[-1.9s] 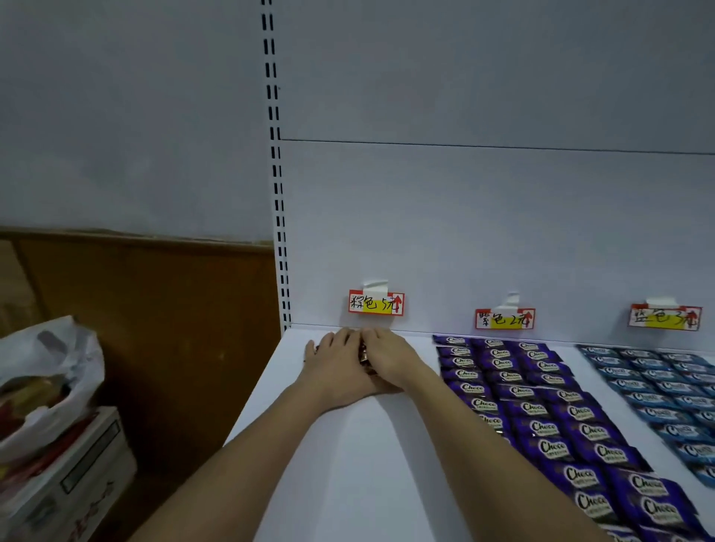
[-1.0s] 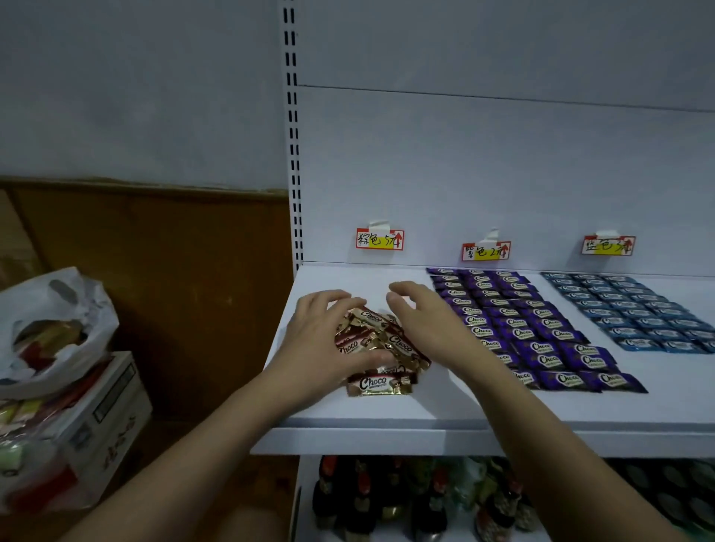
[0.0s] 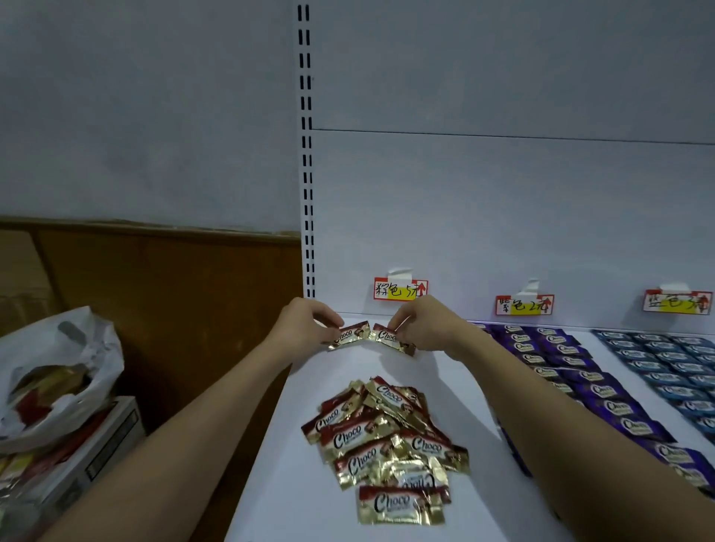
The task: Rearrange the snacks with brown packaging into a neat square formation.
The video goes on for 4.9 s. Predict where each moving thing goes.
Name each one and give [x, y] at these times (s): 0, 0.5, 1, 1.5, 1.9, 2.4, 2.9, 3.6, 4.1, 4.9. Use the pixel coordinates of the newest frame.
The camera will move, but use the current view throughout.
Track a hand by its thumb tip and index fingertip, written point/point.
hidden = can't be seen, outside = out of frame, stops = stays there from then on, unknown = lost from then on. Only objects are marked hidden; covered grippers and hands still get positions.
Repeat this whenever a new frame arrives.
brown and gold Choco packet: [350, 334] [348, 327] [339, 320] stops
brown and gold Choco packet: [391, 339] [379, 334] [363, 321] [365, 320] [376, 321] stops
brown and gold Choco packet: [392, 398] [392, 398] [392, 398] [392, 398] [392, 398] [389, 378] [419, 327] [402, 324] stops
brown and gold Choco packet: [332, 416] [332, 416] [332, 416] [332, 416] [332, 416] [328, 418] [337, 341] [346, 338] [345, 331] [345, 330]
left hand: [338, 334]/[342, 325] [354, 335]/[358, 327] [354, 340]/[349, 318] [355, 340]/[351, 314] [361, 344]/[368, 350] [351, 405]/[356, 390] [343, 332]/[358, 322] [346, 341]/[352, 340] [347, 348]/[346, 328] [346, 342]/[351, 328]
right hand: [406, 336]/[391, 335] [380, 334]/[376, 328] [384, 317]/[369, 322] [377, 315]/[371, 312] [377, 360]/[381, 363] [384, 376]/[380, 367] [417, 318]/[404, 317] [409, 324]/[401, 332] [386, 350]/[381, 339] [387, 342]/[380, 336]

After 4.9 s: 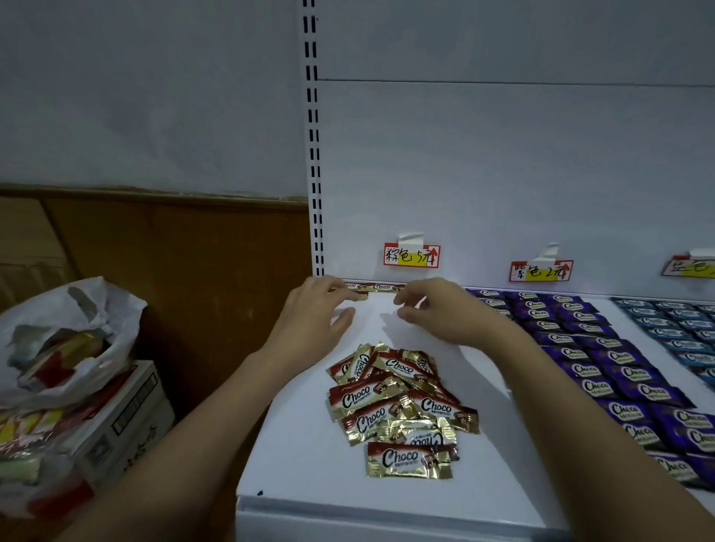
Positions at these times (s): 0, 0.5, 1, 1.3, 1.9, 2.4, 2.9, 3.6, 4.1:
brown and gold Choco packet: [360, 364] [358, 365] [363, 313] [364, 322] [376, 330] [389, 298] [388, 300] [386, 298] [379, 297]
brown and gold Choco packet: [400, 368] [404, 352] [419, 320] [426, 329] [421, 332] [421, 304] [414, 299] stops
left hand: [355, 307]/[360, 293] [383, 338]/[386, 343] [364, 290]/[363, 292] [350, 307]/[363, 299] [371, 329]/[379, 325] [381, 291]/[383, 289] [377, 294]/[385, 292] [379, 287]/[388, 285] [370, 349]/[373, 352]
right hand: [396, 307]/[390, 301] [399, 360]/[392, 342] [427, 323]/[413, 308] [436, 323]/[417, 321] [426, 334]/[413, 324] [431, 301]/[420, 299] [425, 294]/[411, 293] [404, 282]/[393, 281] [408, 374]/[418, 355]

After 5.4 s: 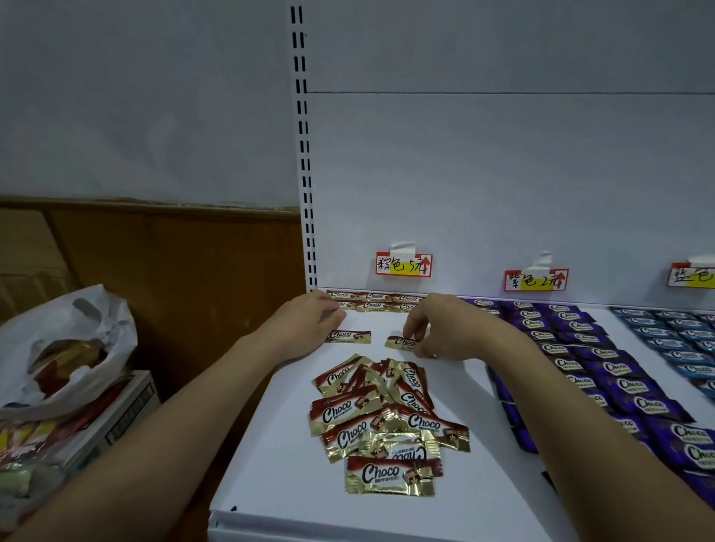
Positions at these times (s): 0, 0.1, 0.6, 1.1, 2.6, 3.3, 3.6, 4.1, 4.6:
brown and gold Choco packet: [349, 336] [349, 336] [350, 333] [341, 316] stops
brown and gold Choco packet: [403, 343] [404, 343] [401, 344] [369, 315] [375, 315] stops
brown and gold Choco packet: hidden hidden hidden hidden [397, 374] [382, 341] [390, 347] [402, 341] [400, 353]
brown and gold Choco packet: hidden hidden hidden hidden [366, 374] [344, 348] [332, 324] [329, 325] [338, 340]
brown and gold Choco packet: hidden hidden hidden hidden hidden hidden [357, 360] [369, 369] [369, 369]
left hand: [344, 312]/[342, 304] [344, 311]/[344, 302] [341, 333]/[352, 325] [336, 312]/[344, 309] [374, 362]/[377, 365] [332, 325]/[330, 320] [346, 328]/[340, 315] [331, 304]/[339, 297] [334, 344]/[342, 331]
right hand: [412, 347]/[400, 334] [411, 346]/[399, 333] [405, 347]/[395, 336] [387, 312]/[375, 310] [387, 361]/[388, 362] [401, 338]/[394, 323] [408, 342]/[395, 329] [421, 331]/[410, 323] [400, 353]/[390, 340]

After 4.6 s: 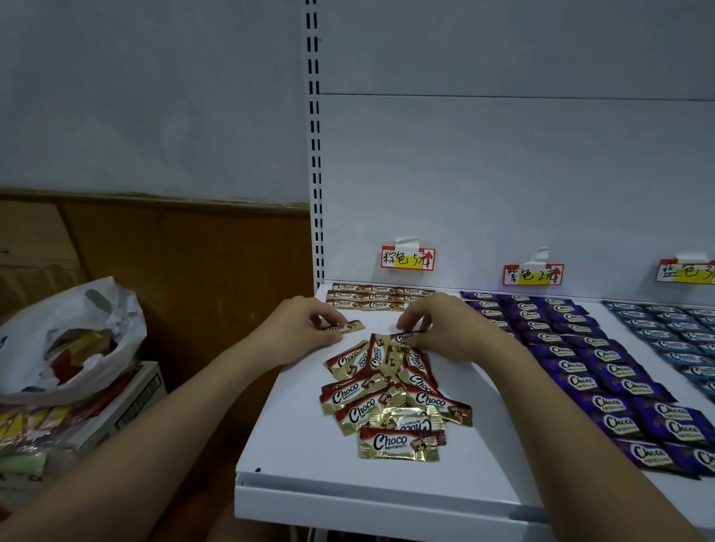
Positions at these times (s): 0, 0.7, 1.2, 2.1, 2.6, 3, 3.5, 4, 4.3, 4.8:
brown and gold Choco packet: [406, 339] [394, 304] [417, 309] stops
brown and gold Choco packet: [378, 353] [378, 353] [378, 353] [376, 353] [344, 309] [330, 318] [350, 335] [363, 324] [380, 308] [389, 313]
brown and gold Choco packet: [353, 391] [353, 391] [353, 391] [353, 391] [353, 391] [351, 368] [378, 331] [419, 344] [426, 337] [419, 314]
left hand: [342, 331]/[350, 319] [335, 309]/[350, 307] [348, 316]/[355, 311] [377, 328]/[379, 328] [340, 286]/[345, 287] [328, 313]/[340, 298] [348, 337]/[358, 330] [355, 325]/[365, 313] [378, 308]/[386, 299] [381, 312]/[388, 311]
right hand: [405, 340]/[396, 328] [419, 308]/[411, 306] [392, 326]/[382, 332] [406, 316]/[393, 320] [351, 359]/[353, 355] [349, 363]/[349, 359] [380, 326]/[376, 323] [420, 346]/[416, 333] [431, 337]/[424, 328] [427, 312]/[416, 307]

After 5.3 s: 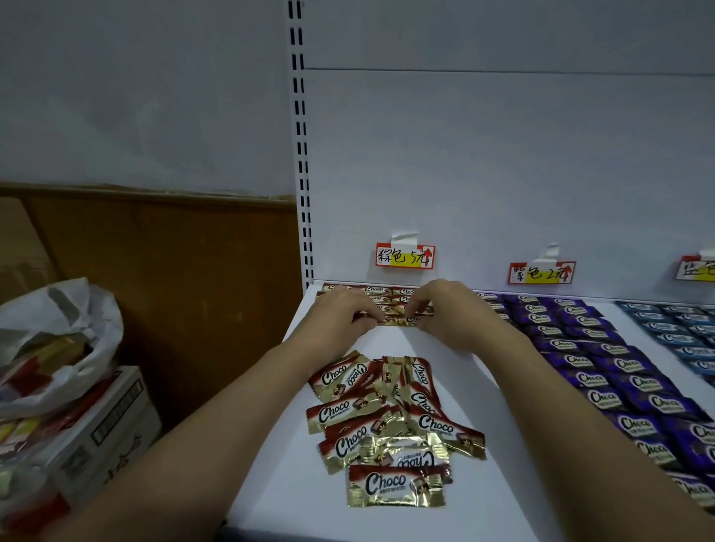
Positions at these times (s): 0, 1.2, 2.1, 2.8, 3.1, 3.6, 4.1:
brown and gold Choco packet: [353, 378] [339, 340] [341, 339] [342, 332] [343, 331] [340, 331] hidden
brown and gold Choco packet: [392, 374] [387, 367] [401, 342] [398, 347] [397, 346] [395, 345] [370, 329]
left hand: [375, 315]/[385, 315] [339, 315]/[339, 315] [328, 321]/[331, 321] [333, 329]/[343, 323] [333, 327]/[345, 320] [332, 329]/[351, 321] [333, 329]/[351, 323]
right hand: [417, 319]/[404, 314] [390, 349]/[390, 349] [417, 335]/[415, 335] [406, 347]/[391, 338] [402, 346]/[387, 340] [403, 344]/[387, 337] [383, 326]/[367, 323]

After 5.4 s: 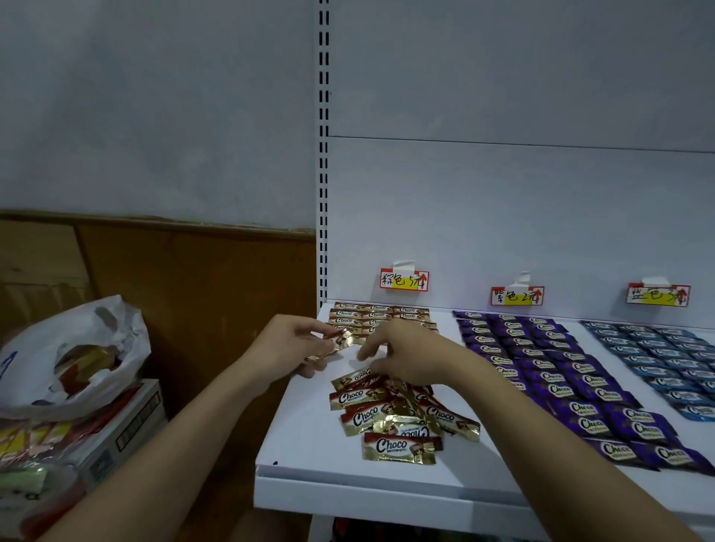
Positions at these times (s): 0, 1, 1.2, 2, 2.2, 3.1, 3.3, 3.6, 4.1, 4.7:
brown and gold Choco packet: [335, 343] [354, 335] [355, 348] [355, 355] [351, 350] hidden hidden hidden [342, 347] hidden
brown and gold Choco packet: [355, 378] [412, 331] [424, 341] [409, 340] [412, 342] [412, 342] [412, 342] [412, 342] hidden hidden
brown and gold Choco packet: hidden [373, 376] [373, 376] [373, 376] [373, 376] [373, 376] [376, 377] [374, 374] [354, 318] [373, 345]
brown and gold Choco packet: [419, 376] [419, 376] [419, 376] [419, 376] [419, 376] [419, 376] [430, 378] [431, 374] [403, 358] [432, 349]
left hand: [333, 343]/[339, 332] [353, 330]/[363, 326] [354, 339]/[363, 333] [350, 352]/[358, 347] [345, 347]/[352, 340] [384, 369]/[384, 366] [378, 369]/[384, 368] [372, 364]/[386, 362] [353, 322]/[358, 308] [377, 340]/[380, 333]
right hand: [367, 362]/[355, 354] [410, 331]/[415, 334] [427, 342]/[426, 329] [422, 333]/[415, 335] [401, 328]/[395, 329] [422, 344]/[407, 347] [423, 354]/[428, 358] [419, 376]/[429, 365] [394, 355]/[397, 359] [428, 344]/[424, 340]

